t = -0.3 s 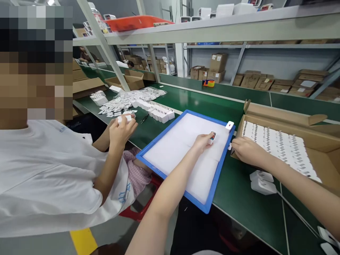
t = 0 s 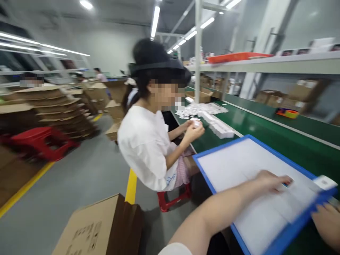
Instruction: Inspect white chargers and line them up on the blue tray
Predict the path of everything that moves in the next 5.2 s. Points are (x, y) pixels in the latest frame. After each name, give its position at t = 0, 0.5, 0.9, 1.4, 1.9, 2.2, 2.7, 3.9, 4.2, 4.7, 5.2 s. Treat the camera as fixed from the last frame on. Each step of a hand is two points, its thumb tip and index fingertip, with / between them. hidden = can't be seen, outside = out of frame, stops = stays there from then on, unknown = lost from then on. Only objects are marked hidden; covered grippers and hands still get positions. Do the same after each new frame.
white USB charger body: (284, 186) (286, 185) (291, 179) hidden hidden hidden hidden hidden hidden outside outside
white slotted charger cover: (318, 221) (305, 236) (294, 248) hidden hidden hidden hidden hidden hidden outside outside
left hand: (293, 181)/(288, 183) (301, 185)/(282, 184) (313, 173)/(305, 179) unknown

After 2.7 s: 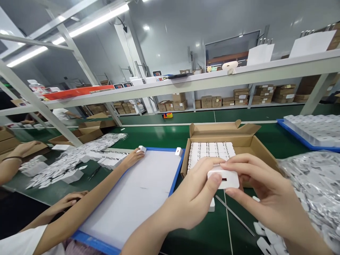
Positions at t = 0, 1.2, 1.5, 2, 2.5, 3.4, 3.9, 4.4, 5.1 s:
white USB charger body: (223, 176) (217, 169) (211, 169) (209, 180) (206, 177) (214, 185) (211, 181) (204, 171) (176, 151)
metal tweezers: (235, 215) (235, 215) (235, 215) (224, 206) (239, 185) (233, 177) (239, 174) (233, 217) (229, 224)
white slotted charger cover: (224, 179) (217, 172) (211, 172) (209, 182) (205, 177) (214, 188) (211, 184) (203, 172) (176, 149)
left hand: (220, 173)/(233, 163) (210, 164)/(222, 165) (205, 170)/(215, 163) (205, 177)/(211, 174) (202, 175)/(207, 171) (211, 185)/(214, 180) (208, 182)/(212, 176) (200, 168)/(204, 165) (173, 149)/(174, 149)
right hand: (228, 187)/(222, 169) (221, 172)/(215, 158) (215, 173)/(211, 159) (229, 208)/(232, 213) (237, 179)/(236, 175) (230, 181)/(234, 180) (241, 173)/(244, 173) (231, 206)/(233, 206) (227, 202)/(228, 198)

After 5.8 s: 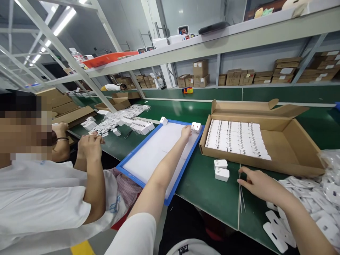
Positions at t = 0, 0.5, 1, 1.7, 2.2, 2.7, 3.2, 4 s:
white USB charger body: (222, 174) (223, 174) (224, 174) (230, 173) (235, 168) (232, 166) (235, 170) (231, 172)
left hand: (192, 123)/(191, 124) (224, 178)/(227, 167) (224, 175)/(226, 172) (229, 174)/(231, 168) (234, 166)/(235, 160) (227, 153)/(232, 163) (232, 171)/(234, 165) (233, 169)/(235, 169)
right hand: (239, 178)/(239, 174) (240, 173)/(239, 170) (239, 169)/(236, 167) (240, 174)/(236, 166) unknown

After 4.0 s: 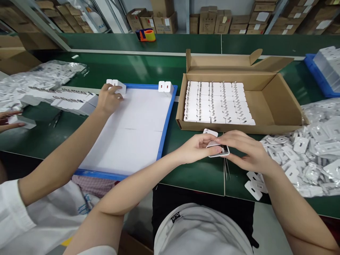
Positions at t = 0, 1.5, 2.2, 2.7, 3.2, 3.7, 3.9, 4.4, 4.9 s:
white USB charger body: (218, 149) (221, 148) (219, 148) (216, 150) (217, 148) (217, 144) (218, 145) (220, 143) (217, 142)
white slotted charger cover: hidden hidden hidden hidden hidden (257, 143) (257, 142) (246, 136) (218, 142)
left hand: (226, 151)/(224, 146) (220, 138)/(227, 141) (220, 141)/(227, 142) (225, 157)/(225, 147) (225, 152)/(224, 144) (224, 147)/(225, 136) (221, 139)/(225, 136) (218, 134)/(224, 137) (215, 132)/(225, 136)
right hand: (224, 155)/(217, 141) (220, 153)/(218, 148) (218, 155)/(222, 145) (218, 155)/(218, 148) (222, 157)/(222, 137) (256, 147)/(256, 143) (259, 144)/(258, 143) (250, 142)/(250, 137) (228, 147)/(220, 146)

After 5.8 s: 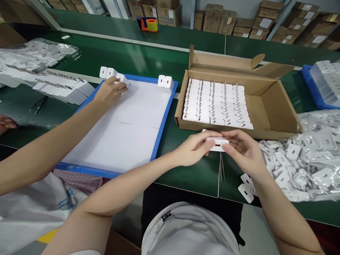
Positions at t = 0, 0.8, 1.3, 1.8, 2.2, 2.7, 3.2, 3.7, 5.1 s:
white USB charger body: (217, 143) (220, 141) (144, 80) (155, 83) stops
white USB charger body: (207, 134) (207, 134) (207, 134) (207, 134) (207, 134) (207, 134) (207, 134) (217, 138) (214, 154)
white slotted charger cover: (218, 145) (220, 146) (145, 76) (156, 81) (158, 81) (155, 80) stops
left hand: (217, 142)/(223, 137) (219, 146)/(224, 135) (140, 71)/(143, 75) (156, 80)/(154, 82) (165, 83)/(162, 78) (188, 109)/(187, 109) (201, 115)/(196, 110) (218, 142)/(218, 133) (224, 155)/(226, 153)
right hand: (222, 145)/(223, 136) (224, 144)/(234, 136) (247, 138)/(250, 125) (246, 140)/(244, 128) (251, 134)/(247, 124) (253, 133)/(256, 120) (249, 133)/(250, 122) (242, 135)/(242, 126) (220, 160)/(217, 145)

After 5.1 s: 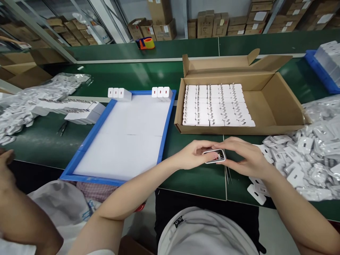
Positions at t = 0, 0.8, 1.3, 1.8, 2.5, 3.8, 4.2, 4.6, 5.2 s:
white USB charger body: (214, 156) (213, 152) (215, 151) (214, 141) (216, 145) (206, 134) (209, 138) (214, 145) (214, 147)
white slotted charger cover: hidden (251, 148) (251, 148) (251, 148) (242, 137) (193, 190) (207, 172) (214, 146) (214, 147)
left hand: (222, 156)/(227, 154) (211, 147)/(224, 141) (213, 145)/(225, 141) (209, 136)/(218, 135) (212, 138)/(221, 137) (202, 125)/(208, 133) (206, 132)/(213, 132) (209, 136)/(219, 139) (215, 143)/(219, 139)
right hand: (221, 161)/(215, 147) (219, 156)/(211, 152) (219, 155)/(211, 151) (249, 141)/(251, 142) (241, 138)/(236, 135) (203, 190)/(202, 190) (215, 175)/(208, 174) (223, 152)/(214, 149) (221, 155)/(214, 151)

